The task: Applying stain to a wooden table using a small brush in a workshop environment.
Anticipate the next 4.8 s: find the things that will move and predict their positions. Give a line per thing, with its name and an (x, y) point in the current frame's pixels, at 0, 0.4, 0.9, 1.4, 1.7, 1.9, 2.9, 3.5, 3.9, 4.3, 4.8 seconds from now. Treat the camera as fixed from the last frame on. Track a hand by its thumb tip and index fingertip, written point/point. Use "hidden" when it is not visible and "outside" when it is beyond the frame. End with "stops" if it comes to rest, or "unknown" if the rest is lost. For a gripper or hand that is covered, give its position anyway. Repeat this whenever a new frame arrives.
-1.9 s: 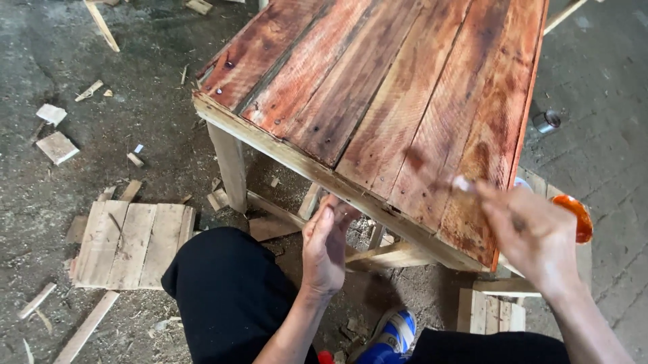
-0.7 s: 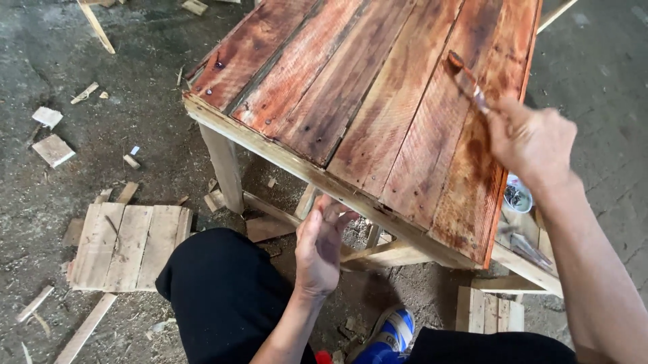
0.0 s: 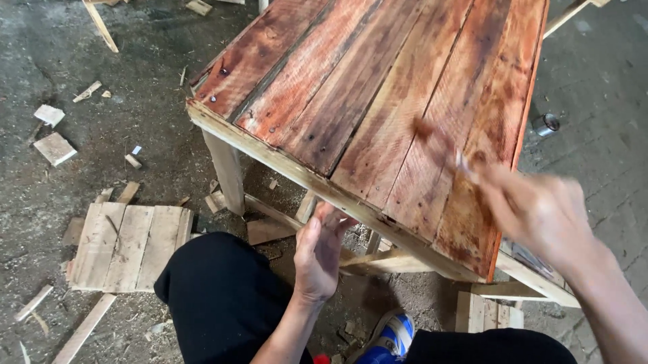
stain-covered toothbrush: (461, 162) (492, 88) (506, 87) (497, 97) (479, 81) (453, 206) (479, 189) (468, 182) (439, 248) (446, 246) (405, 252)
left hand: (316, 220)/(338, 200) (312, 219)/(334, 201) (311, 222)/(332, 207) (306, 221)/(329, 210) (306, 220)/(326, 203) (310, 222)/(330, 215) (311, 225)/(334, 208) (312, 223)/(333, 207) (311, 222)/(331, 207) (314, 224)/(333, 210) (311, 227)/(332, 203)
right hand: (491, 174)/(479, 184) (509, 98)/(497, 99) (522, 97)/(516, 105) (515, 102)/(507, 108) (503, 94)/(496, 110) (488, 211)/(484, 227) (496, 211)/(491, 199) (496, 214)/(488, 192) (492, 281)/(463, 260) (478, 283)/(475, 257) (434, 299)/(430, 270)

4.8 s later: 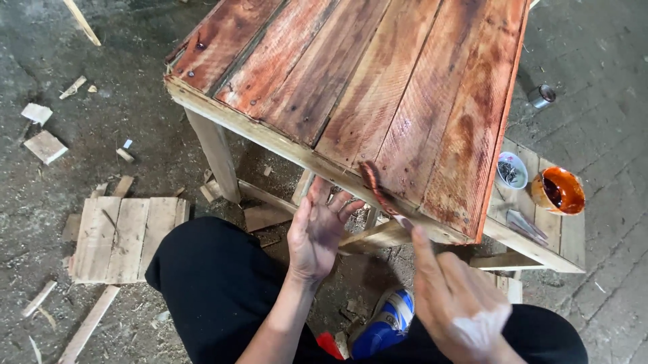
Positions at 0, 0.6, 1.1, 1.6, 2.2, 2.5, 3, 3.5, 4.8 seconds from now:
stain-covered toothbrush: (399, 215) (410, 219) (421, 231) (416, 237) (454, 246) (470, 248) (490, 258) (464, 237) (455, 81)
right hand: (430, 258)/(424, 230) (432, 254)/(431, 236) (436, 263)/(439, 247) (433, 271)/(435, 253) (514, 262)/(477, 247) (538, 277)/(493, 246) (552, 276)/(516, 259) (522, 249)/(493, 235) (496, 111)/(477, 86)

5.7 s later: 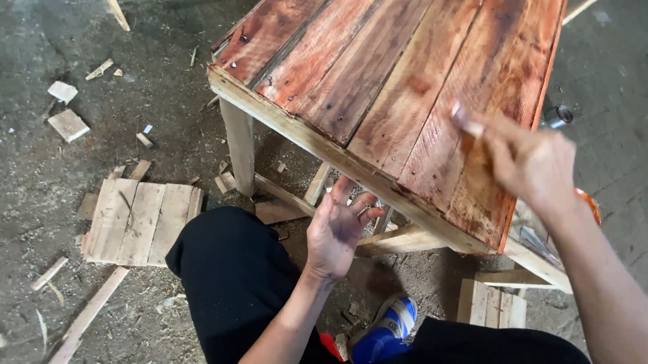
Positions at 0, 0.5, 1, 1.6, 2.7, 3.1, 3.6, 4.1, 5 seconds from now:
stain-covered toothbrush: (461, 115) (482, 92) (493, 86) (492, 253) (482, 247) (461, 229) (453, 231) (485, 250) (530, 189)
left hand: (330, 194)/(352, 172) (330, 197)/(351, 177) (330, 199)/(352, 181) (326, 198)/(350, 178) (320, 195)/(345, 175) (319, 194)/(343, 176) (315, 194)/(344, 179) (319, 196)/(347, 180) (325, 196)/(352, 182)
right hand: (491, 130)/(472, 124) (498, 117)/(492, 104) (515, 102)/(506, 92) (545, 289)/(532, 254) (541, 271)/(510, 248) (509, 253)/(490, 234) (508, 254)/(491, 236) (528, 276)/(519, 258) (550, 205)/(535, 193)

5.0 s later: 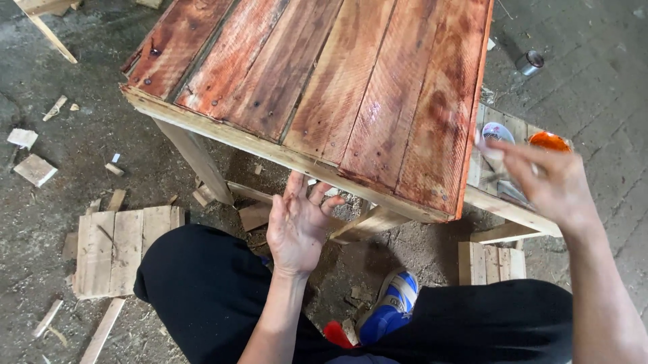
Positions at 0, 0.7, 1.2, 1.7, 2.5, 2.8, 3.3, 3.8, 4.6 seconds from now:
stain-covered toothbrush: (483, 145) (491, 92) (421, 37) (417, 28) (562, 105) (616, 171) (642, 181) (642, 192) (587, 186)
left hand: (276, 196)/(299, 176) (282, 197)/(303, 178) (282, 196)/(305, 174) (281, 199)/(301, 170) (282, 200)/(311, 175) (300, 198)/(326, 178) (416, 283)/(413, 278) (537, 159)/(519, 147) (541, 146)/(540, 142)
right hand: (503, 157)/(489, 148) (511, 114)/(500, 105) (440, 56)/(430, 44) (428, 47)/(424, 41) (581, 133)/(569, 118) (621, 190)/(616, 184) (641, 200)/(637, 190) (639, 215)/(635, 203) (588, 206)/(592, 193)

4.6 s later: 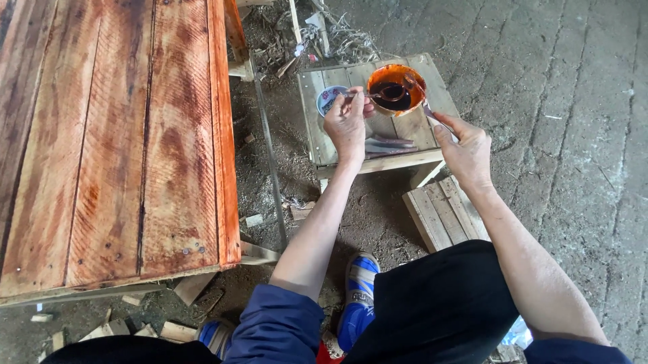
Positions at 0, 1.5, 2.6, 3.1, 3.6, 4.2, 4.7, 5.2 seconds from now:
stain-covered toothbrush: (427, 107) (420, 110) (430, 111) (422, 113) (424, 110) (434, 112) (331, 71) (91, 142)
left hand: (360, 93)/(360, 89) (364, 93)/(366, 87) (351, 89)/(352, 84) (358, 94)/(359, 88) (357, 94)/(357, 87) (369, 105)/(338, 91) (364, 296)/(377, 282) (3, 363)/outside
right hand: (438, 126)/(435, 111) (430, 133)/(428, 115) (447, 132)/(439, 121) (441, 130)/(430, 121) (437, 133)/(431, 116) (450, 129)/(442, 115) (358, 99)/(354, 93) (123, 145)/(98, 135)

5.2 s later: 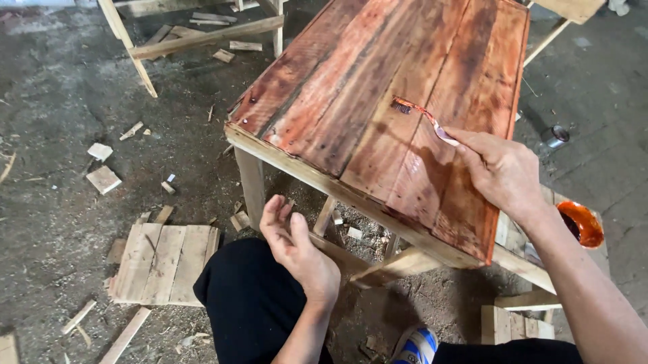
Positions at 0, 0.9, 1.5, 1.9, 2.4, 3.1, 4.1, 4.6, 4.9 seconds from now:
stain-covered toothbrush: (439, 130) (421, 144) (423, 116) (425, 107) (445, 77) (417, 134) (439, 133) (414, 191) (423, 196)
left hand: (297, 219)/(281, 201) (299, 206)/(289, 190) (318, 200)/(306, 184) (321, 201)/(311, 184) (326, 202)/(313, 177) (330, 209)/(311, 185) (333, 216)/(312, 183) stops
right hand: (463, 146)/(448, 130) (447, 153)/(441, 156) (441, 124)/(427, 125) (441, 121)/(427, 113) (452, 89)/(446, 84) (434, 134)/(423, 128) (449, 149)/(442, 140) (442, 191)/(419, 166) (465, 177)/(441, 169)

